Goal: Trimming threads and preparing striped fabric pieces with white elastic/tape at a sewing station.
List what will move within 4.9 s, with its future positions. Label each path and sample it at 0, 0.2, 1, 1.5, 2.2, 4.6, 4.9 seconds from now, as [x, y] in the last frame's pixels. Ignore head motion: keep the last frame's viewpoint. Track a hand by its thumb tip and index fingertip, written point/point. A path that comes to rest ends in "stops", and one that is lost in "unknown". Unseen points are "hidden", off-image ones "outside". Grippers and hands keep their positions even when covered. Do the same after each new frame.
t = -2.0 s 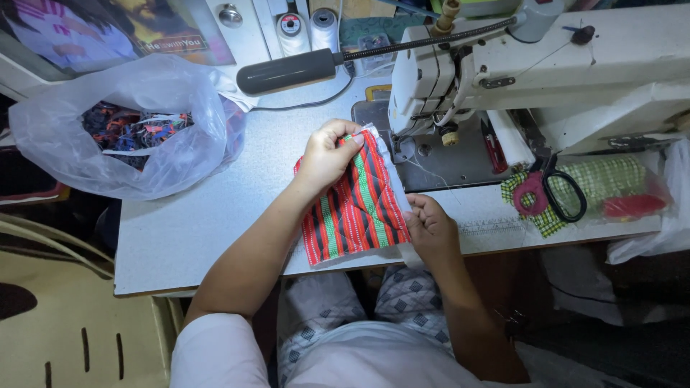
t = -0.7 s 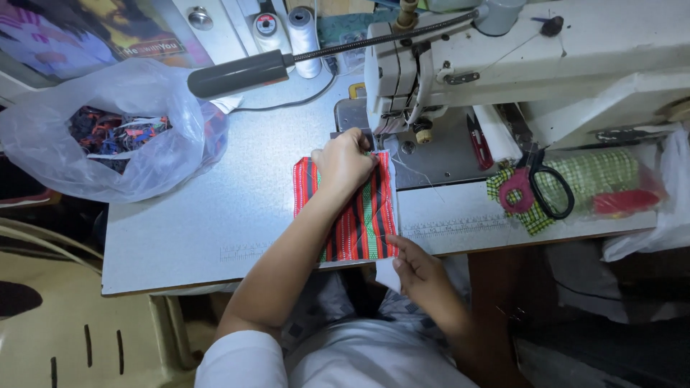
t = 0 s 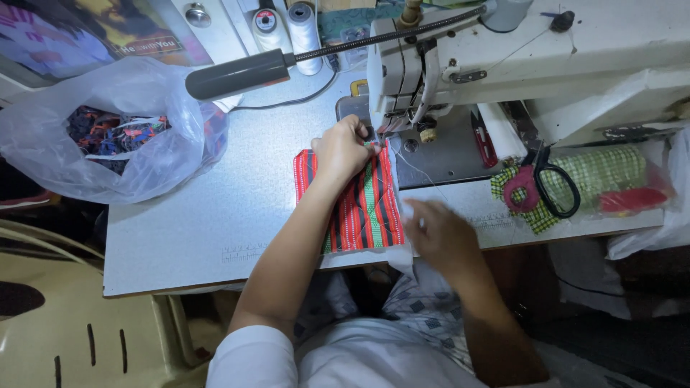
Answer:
left hand: [376, 151]/[366, 139] [375, 150]/[365, 138] [372, 146]/[365, 137] [374, 146]/[364, 136] [370, 145]/[366, 134] [365, 145]/[359, 133] [365, 138]/[353, 125]
right hand: [403, 219]/[404, 202] [397, 154]/[394, 138] [401, 168]/[390, 147] [388, 212]/[392, 185] [385, 214]/[395, 192] unknown

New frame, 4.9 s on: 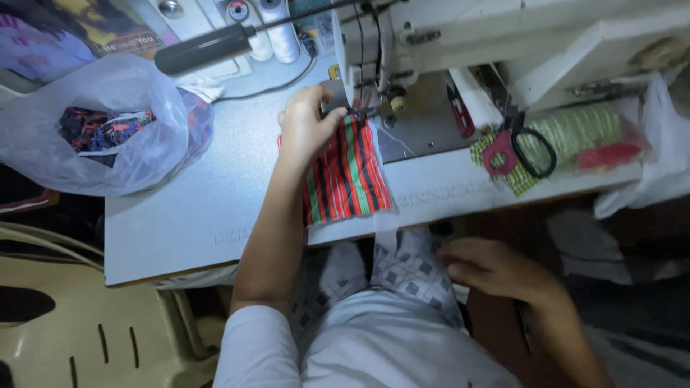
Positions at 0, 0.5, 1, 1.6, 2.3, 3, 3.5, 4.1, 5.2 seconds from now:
white fabric tape strip: [386, 183] [389, 203] [396, 208] [395, 196] [386, 195] stops
left hand: [345, 112]/[333, 100] [381, 288]/[379, 273] [403, 254]/[398, 250] [383, 232]/[385, 225] [373, 201]/[373, 197] [380, 210]/[380, 209] [375, 207]/[376, 208] [375, 200]/[370, 198] [370, 205]/[370, 200]
right hand: [452, 257]/[442, 245] [391, 263]/[390, 262] [403, 279]/[413, 288] [407, 245]/[388, 233] [399, 244]/[381, 237] [395, 248]/[377, 240] [403, 240]/[381, 237] [402, 238]/[378, 237] [399, 246]/[378, 237]

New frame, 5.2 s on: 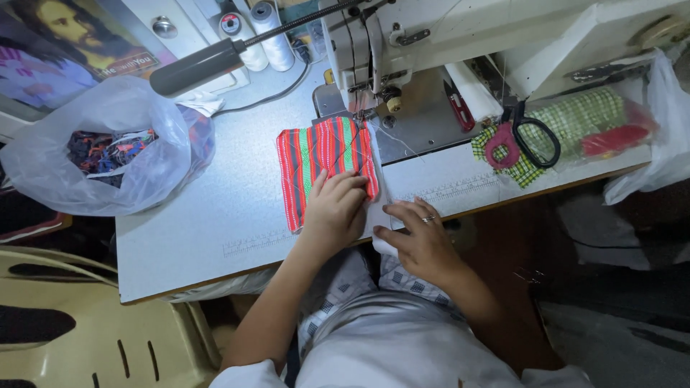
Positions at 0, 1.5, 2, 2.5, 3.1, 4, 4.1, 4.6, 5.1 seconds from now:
red striped fabric square: [327, 168] [330, 171] [329, 175] [330, 174] [334, 178] [325, 186] [324, 189] stops
left hand: [365, 201]/[365, 196] [377, 179]/[370, 144] [373, 182]/[368, 145] [372, 185]/[369, 146] [353, 149]/[346, 127] [338, 151]/[336, 138] [335, 152]/[332, 142] [348, 141]/[338, 138] [353, 144]/[352, 137]
right hand: [397, 239]/[376, 231] [443, 198]/[426, 186] unknown

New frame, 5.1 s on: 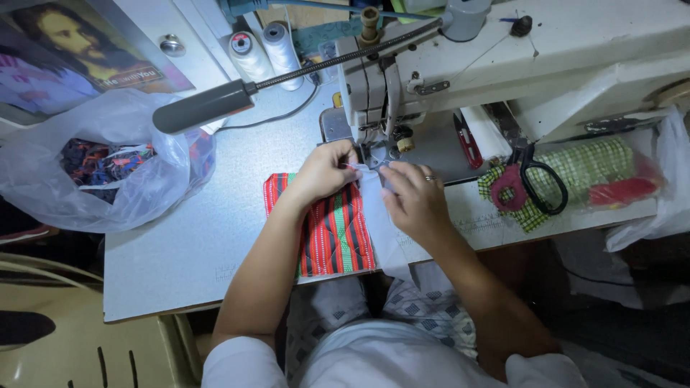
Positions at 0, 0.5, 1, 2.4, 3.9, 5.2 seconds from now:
red striped fabric square: [325, 223] [323, 226] [322, 226] [321, 224] [338, 224] [344, 224]
white fabric tape strip: [381, 228] [381, 228] [380, 226] [381, 227] [391, 225] [395, 222]
left hand: [357, 175]/[356, 168] [352, 179]/[351, 173] [350, 174]/[352, 160] [351, 162]/[350, 161] [354, 167]/[351, 161] [351, 166]/[344, 142]
right hand: [385, 190]/[379, 171] [400, 142]/[412, 137] [391, 158]/[398, 149] [357, 164]/[359, 163] [366, 163]/[365, 164] [380, 163]/[379, 158]

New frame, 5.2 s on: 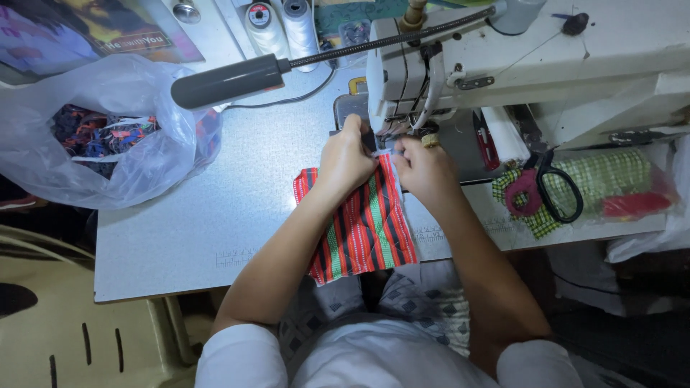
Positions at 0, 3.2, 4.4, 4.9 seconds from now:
white fabric tape strip: [409, 221] [406, 223] [411, 242] [403, 252]
left hand: [370, 159]/[365, 133] [375, 157]/[370, 121] [414, 295]/[408, 279] [405, 295]/[382, 272]
right hand: [400, 158]/[399, 153] [666, 210]/[680, 188] [414, 318]/[413, 305] [405, 329]/[404, 318]

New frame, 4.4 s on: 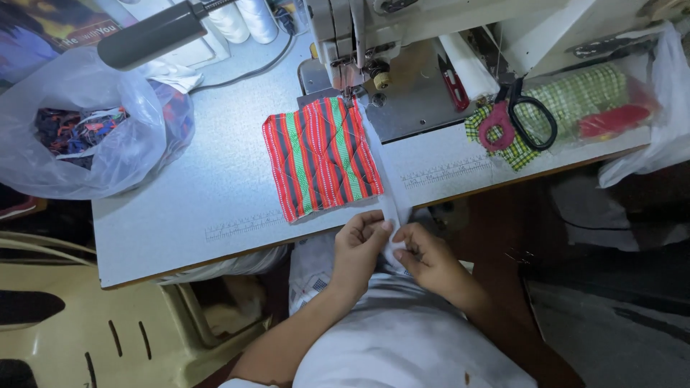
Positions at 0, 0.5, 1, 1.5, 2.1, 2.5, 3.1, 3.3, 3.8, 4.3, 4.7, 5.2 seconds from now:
red striped fabric square: [322, 157] [322, 157] [322, 157] [315, 148] [322, 150] [321, 150] [319, 152] [318, 152] [319, 152] [319, 150] [320, 149] [319, 136]
white fabric tape strip: [385, 178] [380, 189] [379, 177] [375, 172] [379, 170] [376, 169] [376, 168] [373, 168] [373, 165] [373, 163] [374, 163] [374, 152]
left hand: [391, 224]/[386, 212] [384, 227]/[362, 211] [374, 229]/[358, 218] [350, 180]/[352, 178] [366, 185]/[368, 182] [367, 186]/[369, 185] [365, 190]/[360, 160] [364, 190]/[359, 147] [361, 191]/[360, 150] [362, 189]/[358, 138] [361, 188]/[358, 136] [361, 173]/[356, 122]
right hand: [399, 252]/[397, 239] [392, 262]/[390, 252] [384, 214]/[370, 208] [388, 221]/[372, 212] [381, 222]/[367, 216] [379, 221]/[369, 218] [383, 220]/[367, 215] [386, 220]/[368, 215] [385, 219]/[366, 213] [384, 218]/[365, 209] [383, 217]/[367, 208] [378, 200]/[366, 191]

